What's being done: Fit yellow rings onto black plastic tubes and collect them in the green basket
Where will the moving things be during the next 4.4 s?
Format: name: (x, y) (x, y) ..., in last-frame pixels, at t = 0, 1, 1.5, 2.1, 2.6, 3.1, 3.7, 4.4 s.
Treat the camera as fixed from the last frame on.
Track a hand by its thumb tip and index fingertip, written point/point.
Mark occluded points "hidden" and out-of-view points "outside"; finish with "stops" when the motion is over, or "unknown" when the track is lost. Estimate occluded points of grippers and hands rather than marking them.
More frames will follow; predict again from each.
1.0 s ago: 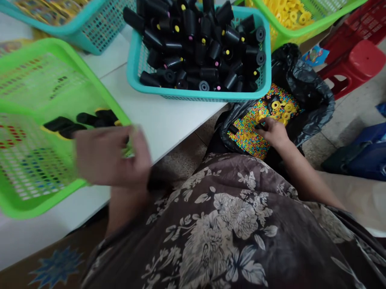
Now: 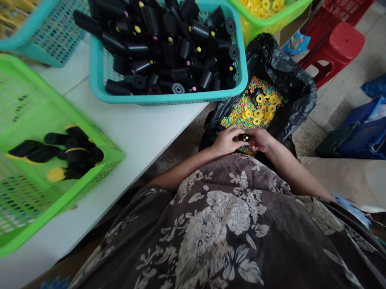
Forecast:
black plastic tube: (241, 137) (235, 131) (236, 128) (237, 135) (239, 130) (238, 130) (236, 130) (233, 129)
yellow ring cap: hidden (242, 133) (243, 129) (243, 136) (247, 131) (245, 131) (242, 129) (238, 125)
left hand: (247, 143)/(243, 137) (243, 136)/(241, 131) (244, 134)/(239, 126) (248, 126)/(239, 133) (251, 133)/(240, 132) (250, 133)/(237, 133) (244, 123)/(235, 130) (239, 120)/(230, 127)
right hand: (240, 131)/(243, 137) (237, 126)/(244, 126) (242, 123)/(246, 126) (242, 128)/(247, 128) (246, 124)/(248, 127) (242, 126)/(243, 128) (242, 122)/(244, 127) (241, 131)/(241, 125)

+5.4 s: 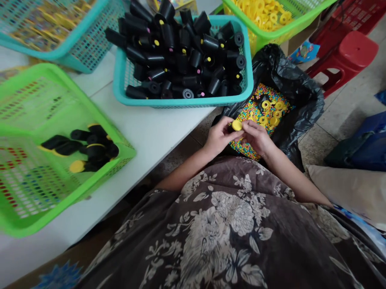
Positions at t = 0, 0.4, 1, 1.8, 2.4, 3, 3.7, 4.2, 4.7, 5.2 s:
black plastic tube: (231, 128) (67, 150) (70, 150) (74, 151) stops
yellow ring cap: (237, 125) (66, 136) (70, 140) (74, 143) stops
black plastic tube: hidden (227, 131) (234, 136) (227, 135) (236, 141) (242, 142) (243, 137) (243, 136) (243, 135) (246, 136)
left hand: (245, 134)/(234, 128) (110, 135)/(54, 132) unknown
right hand: (239, 126)/(241, 129) (231, 135)/(226, 132) (232, 143)/(231, 137) (246, 132)/(248, 133) (255, 143)/(255, 140) (257, 137)/(256, 137) (252, 134)/(253, 137) (247, 132)/(251, 134) (247, 135)/(248, 132) (250, 135)/(252, 132)

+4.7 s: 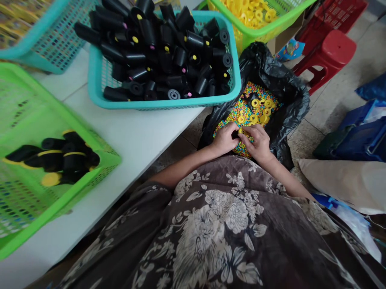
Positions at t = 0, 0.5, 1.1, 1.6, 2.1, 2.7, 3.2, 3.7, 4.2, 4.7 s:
black plastic tube: (235, 134) (238, 134) (237, 138) (233, 140) (222, 143) (79, 157) (80, 166) stops
yellow ring cap: (241, 131) (246, 133) (245, 136) (238, 140) (229, 141) (157, 149) (70, 160) stops
black plastic tube: hidden hidden hidden hidden hidden (188, 83) (243, 139) (237, 136) (232, 134) (229, 135)
left hand: (239, 136)/(237, 135) (244, 137)/(241, 133) (245, 131)/(236, 139) (244, 131)/(235, 139) (228, 135)/(221, 140) (65, 147)/(55, 149) (222, 137)/(222, 139) (227, 137)/(232, 136) (238, 138)/(235, 132) (238, 139)/(231, 136)
right hand: (239, 134)/(239, 131) (242, 134)/(244, 131) (239, 140)/(243, 132) (240, 137)/(241, 134) (234, 134)/(236, 132) (177, 91)/(180, 81) (245, 142)/(242, 137) (237, 140)/(237, 135) (243, 126)/(243, 123) (238, 120)/(243, 124)

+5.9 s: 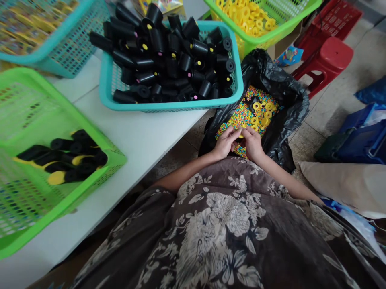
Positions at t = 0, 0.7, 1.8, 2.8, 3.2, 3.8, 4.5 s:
black plastic tube: (237, 136) (234, 138) (234, 141) (231, 144) (172, 142) (58, 153) (84, 165)
yellow ring cap: (241, 133) (237, 133) (238, 135) (202, 134) (172, 133) (135, 142) (78, 156)
left hand: (244, 128)/(235, 138) (240, 126)/(231, 135) (241, 128)/(236, 140) (235, 134)/(231, 137) (170, 145)/(158, 140) (45, 141)/(45, 151) (227, 139)/(230, 139)
right hand: (238, 126)/(243, 135) (237, 130)/(240, 131) (229, 147)/(236, 139) (225, 149)/(230, 139) (201, 88)/(209, 87) (196, 101)/(205, 90) (246, 142)/(245, 139)

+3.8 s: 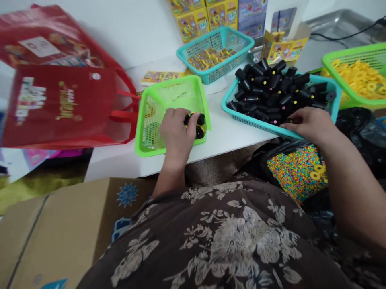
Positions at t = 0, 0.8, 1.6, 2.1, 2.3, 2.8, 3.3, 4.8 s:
black plastic tube: (188, 120) (191, 132) stops
yellow ring cap: (223, 134) (191, 126) stops
black plastic tube: (293, 121) hidden (292, 171) (291, 169) (292, 169) (291, 169) (295, 171) (296, 172)
yellow ring cap: hidden hidden hidden (320, 167) (314, 168) (301, 169) stops
left hand: (199, 114)/(194, 118) (278, 169)/(280, 170) (288, 173)/(293, 173) (295, 177)/(296, 171) (296, 178)/(294, 172) (298, 176)/(294, 172) (307, 170)/(298, 171) (309, 167)/(295, 170)
right hand: (275, 126)/(286, 121) (298, 183)/(297, 179) (303, 174)/(304, 171) (313, 171)/(312, 172) (311, 169)/(308, 172) (301, 167)/(305, 172) (303, 166)/(303, 170) (302, 165)/(299, 168)

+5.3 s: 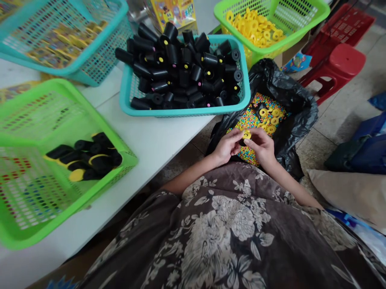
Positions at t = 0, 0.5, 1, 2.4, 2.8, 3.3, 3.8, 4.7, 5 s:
black plastic tube: (241, 141) (240, 144) (238, 144) (82, 142) stops
yellow ring cap: (247, 135) (244, 138) (242, 140) (90, 135) stops
black plastic tube: hidden hidden hidden (253, 146) (248, 138) (243, 141) (237, 142) (244, 139) (246, 138)
yellow ring cap: hidden hidden hidden hidden hidden hidden (267, 123) (253, 136) (252, 135)
left hand: (247, 131)/(240, 138) (246, 133)/(239, 140) (242, 134)/(238, 140) (225, 148)/(222, 151) (236, 144)/(236, 142) (245, 147)/(241, 141) (245, 146)/(237, 142) (255, 146)/(247, 138) (258, 143)/(248, 138)
right hand: (243, 140)/(246, 133) (241, 143)/(239, 140) (237, 147)/(239, 141) (252, 148)/(254, 143) (239, 144)/(244, 139) (239, 147)/(241, 141) (266, 128)/(264, 125) (253, 134)/(256, 135) (251, 134)/(254, 135)

